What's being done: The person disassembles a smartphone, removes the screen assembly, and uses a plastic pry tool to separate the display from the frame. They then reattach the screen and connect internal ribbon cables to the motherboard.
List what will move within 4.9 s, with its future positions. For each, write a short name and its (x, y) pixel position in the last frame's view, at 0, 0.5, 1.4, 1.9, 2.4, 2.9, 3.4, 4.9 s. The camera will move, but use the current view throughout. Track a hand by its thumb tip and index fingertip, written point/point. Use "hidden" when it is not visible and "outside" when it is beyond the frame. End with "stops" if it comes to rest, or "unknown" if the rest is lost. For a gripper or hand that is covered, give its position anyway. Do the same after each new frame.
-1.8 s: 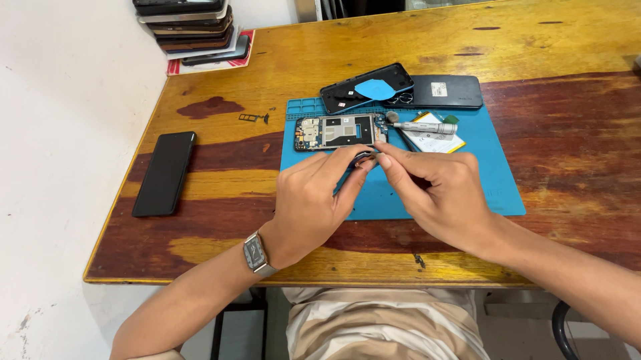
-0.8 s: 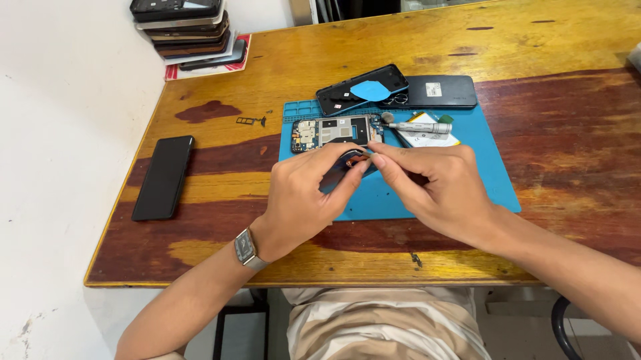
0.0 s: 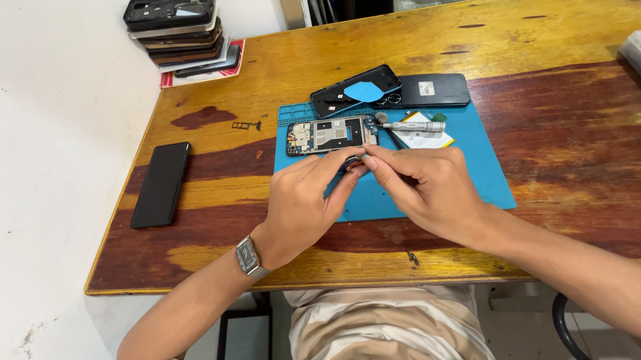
phone display panel: (347, 165) (345, 168) (332, 176) (336, 176) (336, 176) (331, 182) (331, 185) (316, 175)
red-handled pry tool: hidden hidden (393, 165) (365, 160) hidden hidden hidden (399, 242)
left hand: (359, 173)/(358, 149) (361, 175)/(358, 155) (361, 173)/(348, 154) (358, 175)/(352, 150) (357, 177)/(352, 150) (358, 185)/(357, 156) (360, 189)/(357, 162) (342, 217)/(342, 209)
right hand: (372, 164)/(366, 147) (375, 165)/(366, 142) (378, 168)/(381, 162) (381, 168)/(377, 155) (374, 166)/(370, 159) (377, 168)/(375, 165) (379, 169)/(377, 169) (376, 212)/(374, 200)

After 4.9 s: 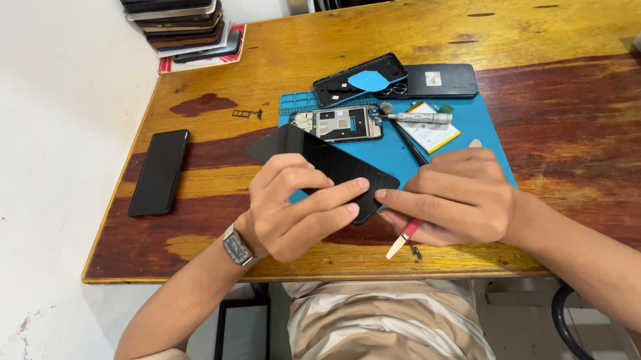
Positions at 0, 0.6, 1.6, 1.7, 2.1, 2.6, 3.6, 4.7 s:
phone display panel: (322, 166) (336, 176) (353, 180) (354, 180) (360, 180) (355, 178) (347, 178) (357, 180)
red-handled pry tool: (406, 236) (409, 234) (398, 198) (399, 193) (401, 180) (396, 172) (400, 154) (410, 150)
left hand: (348, 210)/(348, 201) (350, 192)/(343, 189) (356, 188)/(356, 172) (357, 187)/(358, 172) (360, 192)/(356, 179) (364, 192)/(362, 170) (354, 176)/(349, 162) (363, 181)/(363, 144)
right hand: (382, 205)/(381, 192) (385, 193)/(380, 185) (378, 183)/(382, 174) (380, 184)/(383, 176) (390, 183)/(379, 174) (390, 178)/(377, 169) (385, 166)/(380, 163) (393, 163)/(399, 155)

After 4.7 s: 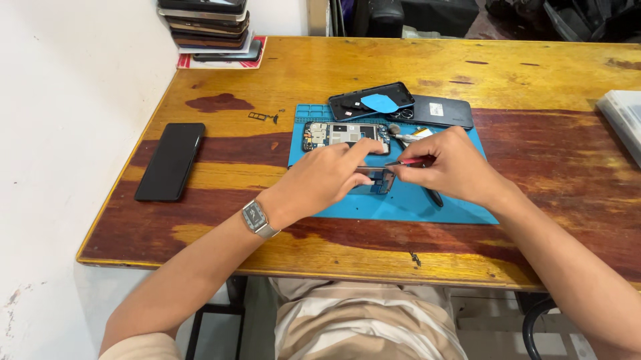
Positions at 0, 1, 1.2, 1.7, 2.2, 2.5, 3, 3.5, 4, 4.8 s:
phone display panel: (367, 180) (358, 176) (360, 178) (361, 176) (364, 178) (354, 170) (341, 172) (338, 136) (341, 169) (311, 120)
red-handled pry tool: (413, 161) hidden hidden (497, 159) (502, 138) hidden hidden hidden hidden (440, 171)
black cleaning brush: (421, 176) (421, 176) (421, 176) (421, 176) (421, 176) (421, 176) (420, 165) (420, 133) (391, 131) (437, 157)
left hand: (371, 182)/(376, 148) (362, 177)/(353, 167) (363, 178)/(354, 168) (366, 177)/(357, 169) (364, 178)/(354, 168) (351, 169)/(347, 155) (342, 177)/(339, 152) (329, 139)/(320, 94) (340, 148)/(345, 142) (302, 91)/(308, 95)
right hand: (397, 171)/(402, 165) (407, 167)/(395, 156) (406, 168)/(397, 160) (403, 168)/(395, 156) (416, 154)/(412, 148) (428, 163)/(437, 157) (417, 177)/(427, 169) (426, 145)/(423, 134) (405, 152)/(387, 124) (449, 165)/(422, 151)

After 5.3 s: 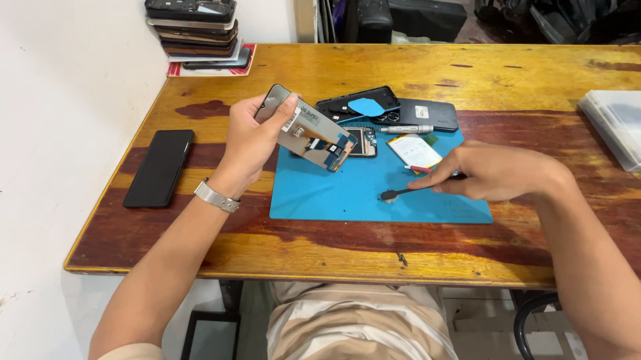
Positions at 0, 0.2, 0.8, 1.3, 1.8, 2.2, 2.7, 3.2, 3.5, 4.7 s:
phone display panel: (306, 129) (305, 130) (304, 129) (301, 126) (292, 116) (303, 120) (320, 128) (338, 134) (349, 133) (388, 111)
black cleaning brush: (425, 185) (429, 164) (421, 179) (398, 160) (383, 169) (381, 200) (379, 194) (384, 188) stops
left hand: (294, 99)/(302, 104) (298, 102)/(302, 113) (300, 103)/(304, 110) (294, 97)/(297, 108) (280, 89)/(286, 91) (281, 93)/(282, 87) (284, 95)/(295, 92) (294, 102)/(311, 94) (291, 94)/(322, 92) (315, 167)/(298, 109)
right hand: (436, 188)/(406, 178) (436, 175)/(413, 165) (433, 191)/(409, 183) (411, 176)/(384, 162) (393, 184)/(370, 172) (395, 207)/(364, 197) (392, 200)/(371, 191) (380, 176)/(397, 165) (391, 163)/(394, 144) (393, 145)/(424, 103)

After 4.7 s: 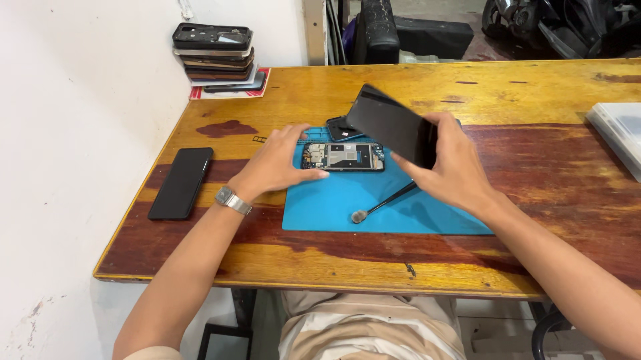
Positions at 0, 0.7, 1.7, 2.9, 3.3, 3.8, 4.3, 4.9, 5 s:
phone display panel: (394, 126) (418, 108) (409, 115) (422, 110) (405, 120) (408, 147) (408, 150) (405, 152) (398, 148)
phone frame with motherboard: (343, 157) (345, 153) (349, 143) (348, 165) (342, 168) (344, 181) (345, 189) stops
left hand: (325, 180)/(309, 126) (324, 168)/(299, 137) (320, 149)/(308, 141) (311, 153)/(310, 146) (300, 159)/(301, 156) (303, 194)/(314, 173) (303, 208)/(323, 177) (319, 222)/(324, 174) (319, 222)/(324, 172)
right hand: (398, 158)/(427, 118) (407, 144)/(443, 110) (402, 151)/(434, 117) (412, 148)/(441, 112) (402, 147)/(433, 128) (406, 169)/(437, 142) (408, 177)/(440, 149) (406, 176)/(431, 147) (402, 165)/(410, 138)

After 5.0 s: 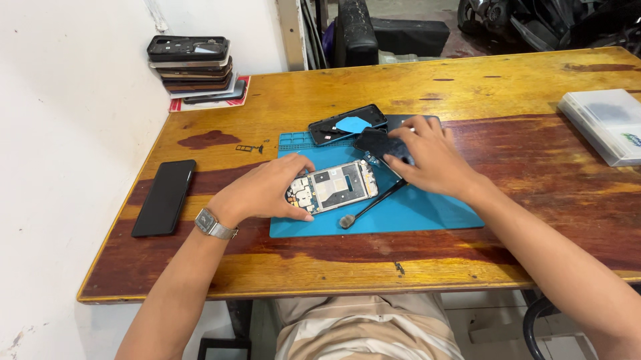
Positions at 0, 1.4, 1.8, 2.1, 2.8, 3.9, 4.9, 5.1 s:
left hand: (308, 222)/(310, 173) (310, 218)/(315, 166) (311, 218)/(315, 165) (311, 218)/(315, 167) (313, 216)/(315, 166) (341, 209)/(355, 153) (339, 205)/(348, 157) (336, 207)/(350, 158)
right hand: (385, 161)/(392, 134) (378, 167)/(376, 156) (378, 166)/(375, 155) (376, 166)/(373, 156) (375, 169)/(374, 154) (370, 166)/(364, 151) (368, 168)/(365, 152) (369, 171)/(364, 151)

